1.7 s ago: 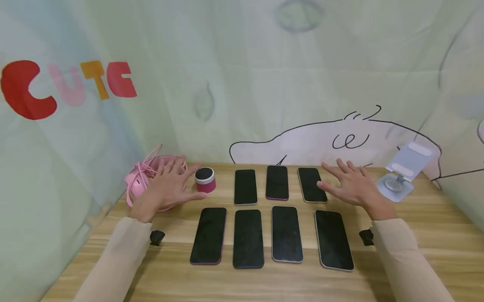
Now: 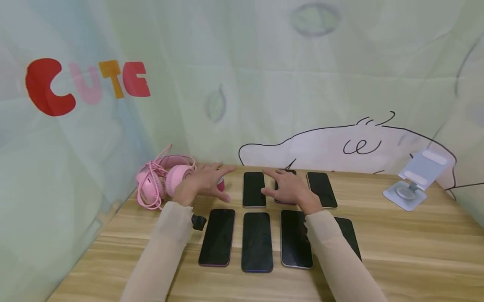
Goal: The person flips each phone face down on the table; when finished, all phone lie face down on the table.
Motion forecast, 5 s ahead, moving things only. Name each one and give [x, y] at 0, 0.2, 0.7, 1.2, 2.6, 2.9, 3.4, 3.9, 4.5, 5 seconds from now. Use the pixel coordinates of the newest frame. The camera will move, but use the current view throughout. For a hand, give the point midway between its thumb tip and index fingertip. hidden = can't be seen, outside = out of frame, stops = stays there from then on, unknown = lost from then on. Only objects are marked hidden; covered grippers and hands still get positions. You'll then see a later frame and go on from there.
left hand: [225, 182] [229, 185] [238, 192] [239, 197] [237, 192] [236, 192] [236, 190] [238, 190] [241, 190] [241, 196]
right hand: [254, 180] [248, 183] [243, 190] [245, 196] [234, 192] [235, 192] [239, 187] [240, 184] [245, 178] [249, 184]

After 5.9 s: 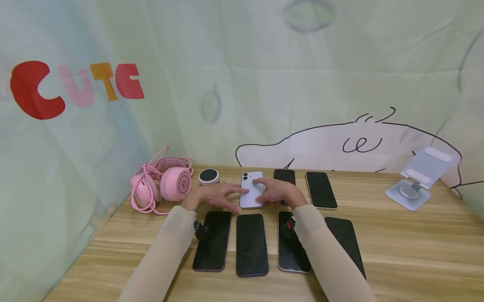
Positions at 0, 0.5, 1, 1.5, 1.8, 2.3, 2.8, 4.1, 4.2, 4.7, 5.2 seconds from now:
left hand: [236, 199] [237, 200] [238, 199] [247, 198] [254, 199] [261, 200] [262, 201] [262, 201] [263, 200] [266, 194] [267, 191]
right hand: [244, 191] [245, 191] [247, 191] [257, 189] [264, 189] [274, 185] [271, 187] [266, 188] [267, 188] [267, 184] [268, 182]

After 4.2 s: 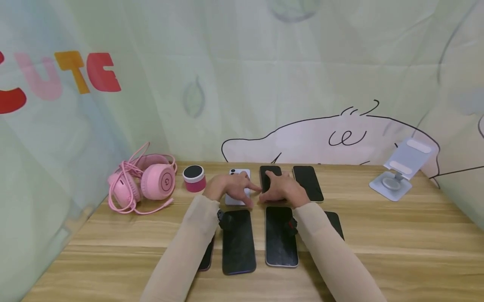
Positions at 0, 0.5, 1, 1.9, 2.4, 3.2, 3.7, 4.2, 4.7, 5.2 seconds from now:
left hand: [250, 197] [253, 190] [254, 187] [257, 188] [256, 193] [256, 196] [256, 195] [266, 196] [286, 195] [287, 193]
right hand: [254, 184] [254, 180] [255, 178] [261, 173] [265, 183] [267, 186] [273, 185] [280, 186] [293, 182] [294, 181]

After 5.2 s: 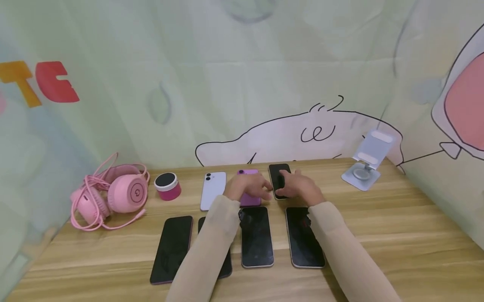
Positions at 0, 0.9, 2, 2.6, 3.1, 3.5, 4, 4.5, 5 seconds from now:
left hand: [263, 193] [262, 193] [265, 185] [271, 185] [271, 188] [271, 192] [271, 196] [272, 197] [266, 196]
right hand: [269, 180] [265, 182] [268, 177] [270, 173] [274, 177] [278, 180] [281, 185] [281, 187] [274, 186]

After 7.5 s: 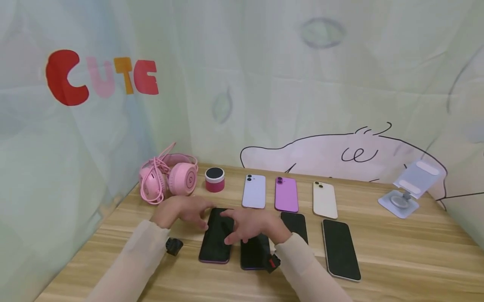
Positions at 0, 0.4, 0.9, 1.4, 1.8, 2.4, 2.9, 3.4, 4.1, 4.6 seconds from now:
pink smartphone: [218, 235] [218, 235] [218, 235] [218, 236] [218, 237] [217, 228] [220, 226] [225, 223] [222, 224] [218, 229]
left hand: [205, 218] [206, 221] [208, 212] [207, 210] [208, 211] [214, 198] [218, 195] [218, 198] [216, 206] [214, 211]
right hand: [214, 226] [212, 232] [211, 232] [208, 231] [205, 229] [205, 216] [208, 219] [211, 212] [219, 211] [217, 225]

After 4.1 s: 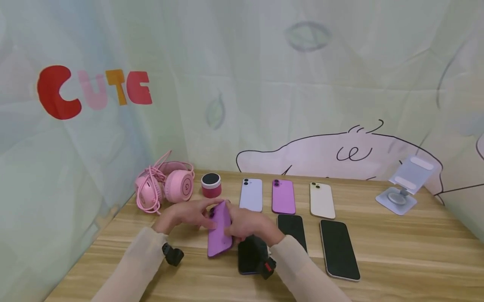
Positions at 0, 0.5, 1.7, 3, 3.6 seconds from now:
left hand: [213, 211] [211, 216] [224, 222] [233, 227] [232, 226]
right hand: [216, 216] [215, 231] [222, 229] [243, 235] [242, 235]

